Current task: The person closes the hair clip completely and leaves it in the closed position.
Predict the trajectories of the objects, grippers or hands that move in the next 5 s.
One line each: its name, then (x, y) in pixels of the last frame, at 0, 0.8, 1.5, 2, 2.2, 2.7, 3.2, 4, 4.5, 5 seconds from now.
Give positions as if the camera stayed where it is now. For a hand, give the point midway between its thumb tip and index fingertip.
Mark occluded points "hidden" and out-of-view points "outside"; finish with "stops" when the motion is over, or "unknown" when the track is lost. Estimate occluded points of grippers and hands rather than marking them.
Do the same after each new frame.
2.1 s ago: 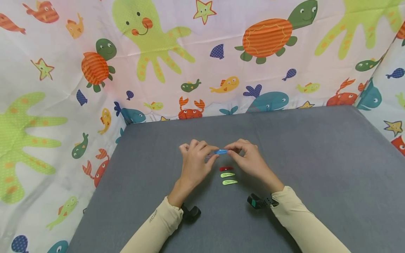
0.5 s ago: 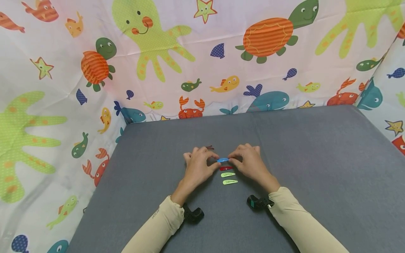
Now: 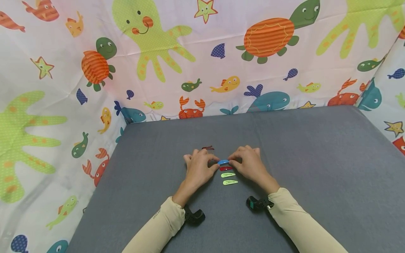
left hand: (221, 162) (221, 162) (221, 162) (217, 158) (213, 155) (204, 151) (205, 154) (206, 155) stops
right hand: (229, 161) (229, 162) (230, 162) (230, 162) (230, 162) (230, 161) (226, 159) (217, 158) stops

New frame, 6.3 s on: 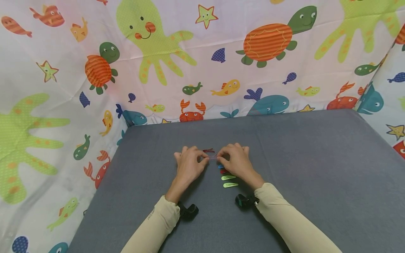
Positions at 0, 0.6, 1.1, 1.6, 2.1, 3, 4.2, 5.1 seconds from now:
pink snap hair clip: (213, 158) (216, 158) (218, 157) (218, 157) (218, 155) (219, 156) stops
left hand: (211, 158) (214, 157) (217, 158) (217, 157) (217, 156) (218, 157) (220, 158) (221, 159)

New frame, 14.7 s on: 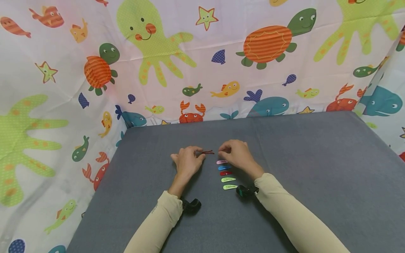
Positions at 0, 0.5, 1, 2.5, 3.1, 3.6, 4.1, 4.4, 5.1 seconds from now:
dark red snap hair clip: (208, 152) (208, 152) (208, 151) (210, 152) (212, 151) (216, 151) (217, 152) (219, 152) (221, 153)
left hand: (206, 151) (205, 151) (205, 152) (207, 152) (210, 152) (214, 152) (215, 152) (217, 153) (220, 153)

